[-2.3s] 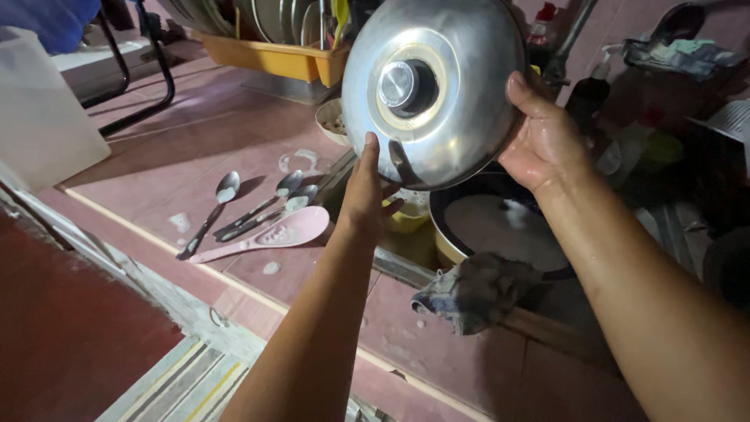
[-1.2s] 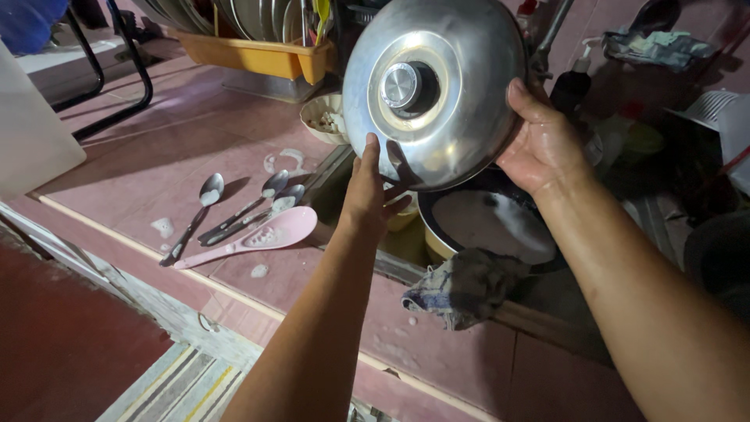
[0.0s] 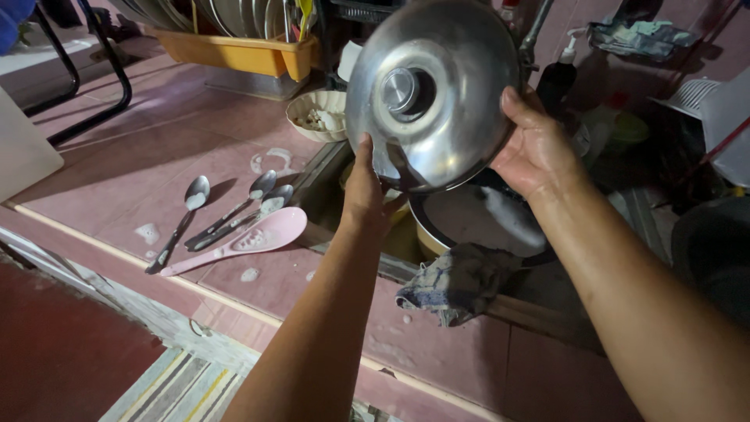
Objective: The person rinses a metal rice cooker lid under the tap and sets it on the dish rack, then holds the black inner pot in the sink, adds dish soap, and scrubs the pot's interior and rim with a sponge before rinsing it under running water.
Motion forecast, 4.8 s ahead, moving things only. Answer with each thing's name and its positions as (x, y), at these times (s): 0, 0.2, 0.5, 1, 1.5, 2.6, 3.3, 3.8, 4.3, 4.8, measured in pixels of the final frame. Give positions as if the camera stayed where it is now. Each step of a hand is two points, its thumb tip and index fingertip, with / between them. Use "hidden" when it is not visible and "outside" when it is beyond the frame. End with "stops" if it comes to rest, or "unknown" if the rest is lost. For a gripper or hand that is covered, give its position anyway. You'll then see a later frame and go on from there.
round steel lid with knob: (434, 94) (447, 97) (453, 89) (462, 76) (468, 69) (401, 74) (178, 4) outside outside outside
left hand: (363, 136)/(387, 143) (367, 145)/(378, 154) (375, 167)/(389, 173) (378, 171)/(397, 172) (355, 172)/(386, 181) (307, 140)/(349, 136) (104, 93)/(110, 68) (94, 30)/outside outside outside
right hand: (509, 90)/(499, 73) (516, 86)/(508, 72) (522, 77)/(512, 68) (540, 64)/(529, 52) (550, 59)/(540, 49) (478, 68)/(459, 59) (265, 3)/outside outside outside outside

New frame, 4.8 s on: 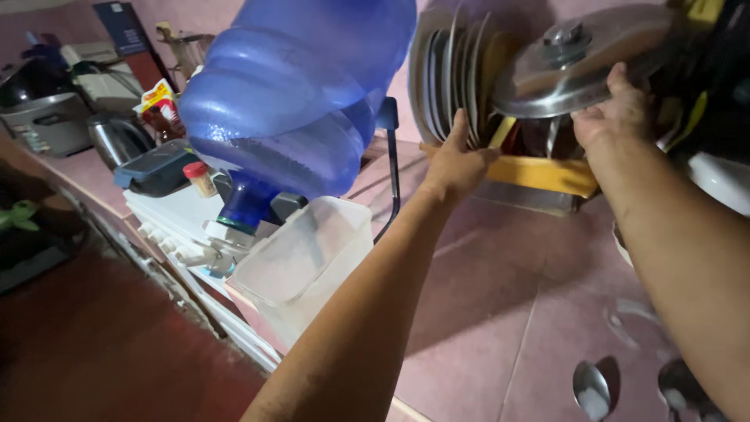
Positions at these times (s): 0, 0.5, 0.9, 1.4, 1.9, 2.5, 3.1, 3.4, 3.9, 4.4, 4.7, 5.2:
round steel lid with knob: (586, 61) (562, 71) (566, 49) (566, 53) hidden hidden hidden hidden hidden hidden hidden hidden
left hand: (493, 154)/(455, 116) (492, 150)/(451, 116) (489, 149)/(446, 109) (482, 177)/(443, 138) (550, 262)/(508, 204) (719, 421)/(657, 357) outside outside outside outside outside outside
right hand: (622, 63)/(616, 51) (591, 78)/(589, 85) (573, 68)/(568, 68) (586, 69)/(555, 84) (716, 201)/(614, 182) outside outside outside outside outside outside outside

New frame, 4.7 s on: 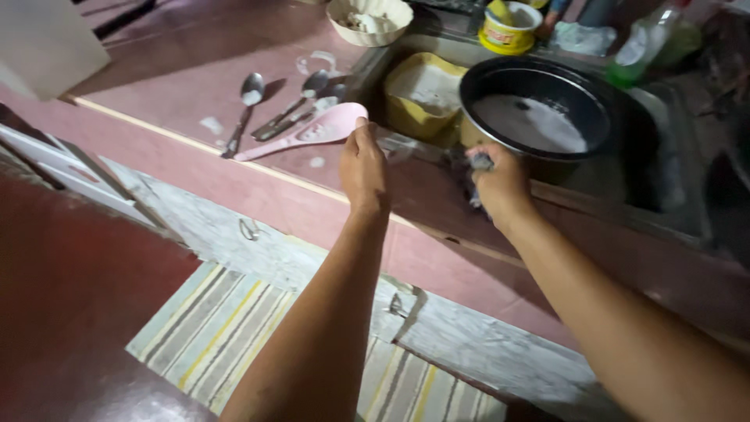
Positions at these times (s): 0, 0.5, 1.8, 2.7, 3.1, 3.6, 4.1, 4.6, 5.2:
cream inner pot with black interior: (537, 117) (537, 117) (537, 117) (537, 117) (537, 117) (537, 117) (543, 124) (556, 124) (567, 124)
grey-blue dishcloth: (471, 173) (384, 164) (396, 150) (352, 62) (365, 61) stops
pink plastic rice paddle: (312, 131) (301, 112) (277, 97) (276, 97) (285, 94) stops
left hand: (359, 122)/(371, 126) (331, 123)/(327, 117) (295, 103)/(297, 96) (316, 91)/(311, 80) (352, 83)/(348, 80) (443, 85)/(461, 113) (469, 87)/(494, 102) (508, 83)/(514, 75) (549, 58)/(550, 57)
right hand: (476, 177)/(469, 156) (374, 169)/(377, 146) (392, 136)/(393, 124) (370, 72)/(361, 65) (386, 68)/(383, 50) (498, 83)/(492, 85) (536, 46)/(541, 59) (558, 34)/(551, 49) outside/(574, 16)

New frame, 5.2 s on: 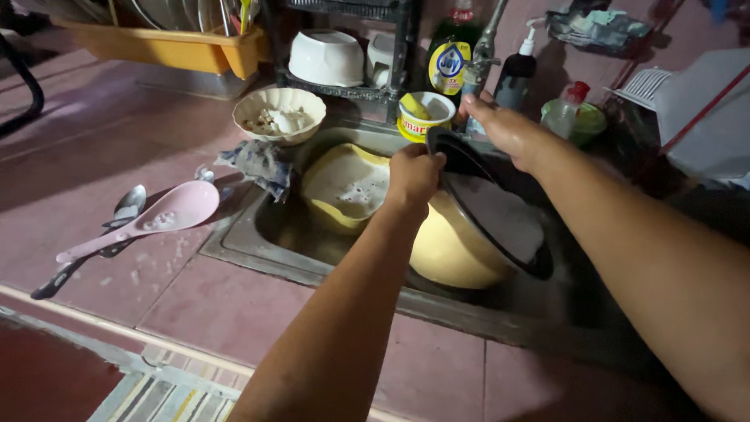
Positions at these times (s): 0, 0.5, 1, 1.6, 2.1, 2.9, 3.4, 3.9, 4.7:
cream inner pot with black interior: (478, 213) (460, 205) (445, 206) (452, 199) (451, 197) (461, 203) (463, 197) (469, 190) (453, 184)
left hand: (443, 155)/(445, 152) (461, 137)/(469, 134) (483, 157)/(473, 116) (491, 150)/(476, 122) (482, 154)/(467, 119) (488, 158)/(488, 141) (485, 142)/(479, 129) (497, 146)/(498, 128) (469, 144)/(471, 124)
right hand: (469, 99)/(458, 115) (479, 85)/(474, 95) (471, 73)/(500, 62) (473, 60)/(458, 80) (455, 79)/(480, 54) (470, 116)/(467, 113) (488, 103)/(478, 104) (504, 91)/(493, 96) (478, 103)/(470, 110)

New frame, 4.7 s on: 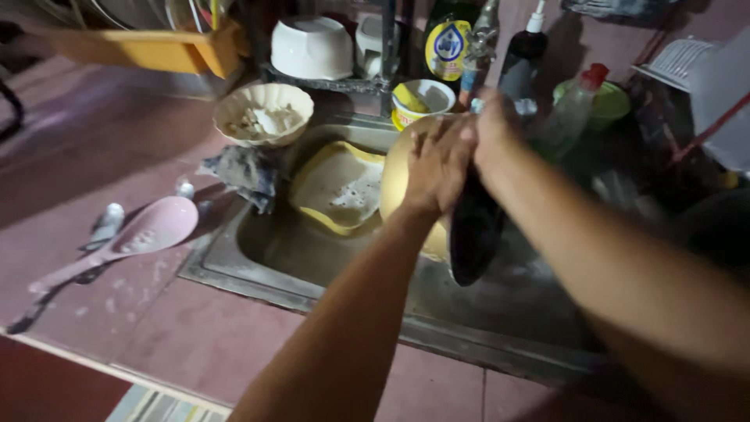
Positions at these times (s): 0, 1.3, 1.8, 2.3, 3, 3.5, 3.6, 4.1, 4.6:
cream inner pot with black interior: (448, 193) (450, 191) (457, 191) (459, 193) (463, 188) (466, 189) (470, 193) (454, 193) (457, 187)
left hand: (467, 143)/(471, 119) (469, 123)/(471, 104) (457, 130)/(458, 115) (468, 148)/(468, 124) (442, 156)/(443, 134) (467, 127)/(471, 113) (488, 144)/(480, 118) (460, 126)/(460, 113) (459, 136)/(460, 117)
right hand: (479, 90)/(470, 99) (476, 97)/(456, 101) (464, 101)/(454, 104) (486, 96)/(469, 105) (481, 87)/(463, 88) (471, 91)/(462, 102) (496, 73)/(484, 83) (473, 81)/(461, 89) (474, 86)/(461, 92)

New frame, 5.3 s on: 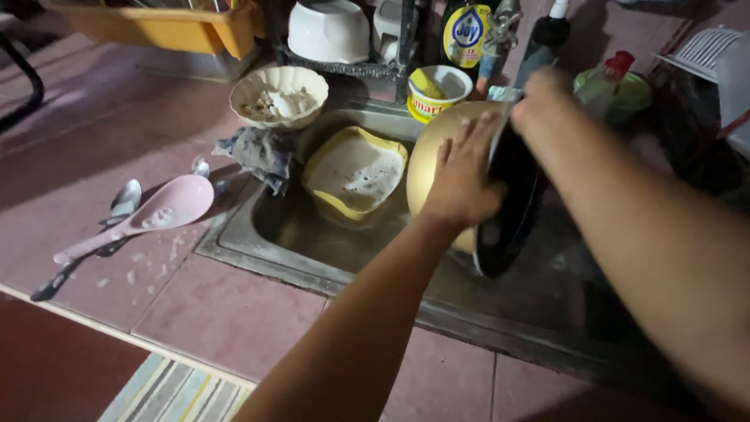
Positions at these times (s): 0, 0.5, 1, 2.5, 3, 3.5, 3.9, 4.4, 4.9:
cream inner pot with black interior: (476, 182) (474, 170) (493, 182) (495, 176) (488, 176) (498, 178) (505, 180) (491, 192) (492, 185)
left hand: (498, 189)/(496, 116) (518, 204)/(540, 130) (509, 152)/(493, 100) (502, 194)/(467, 130) (484, 201)/(455, 136) (457, 178)/(433, 134) (477, 214)/(447, 163) (457, 174)/(448, 131) (458, 172)/(437, 125)
right hand: (535, 59)/(518, 51) (565, 80)/(558, 77) (484, 83)/(479, 87) (493, 67)/(477, 81) (478, 75)/(467, 83) (463, 79)/(444, 84) (495, 65)/(478, 71) (521, 67)/(493, 66) (437, 94)/(415, 111)

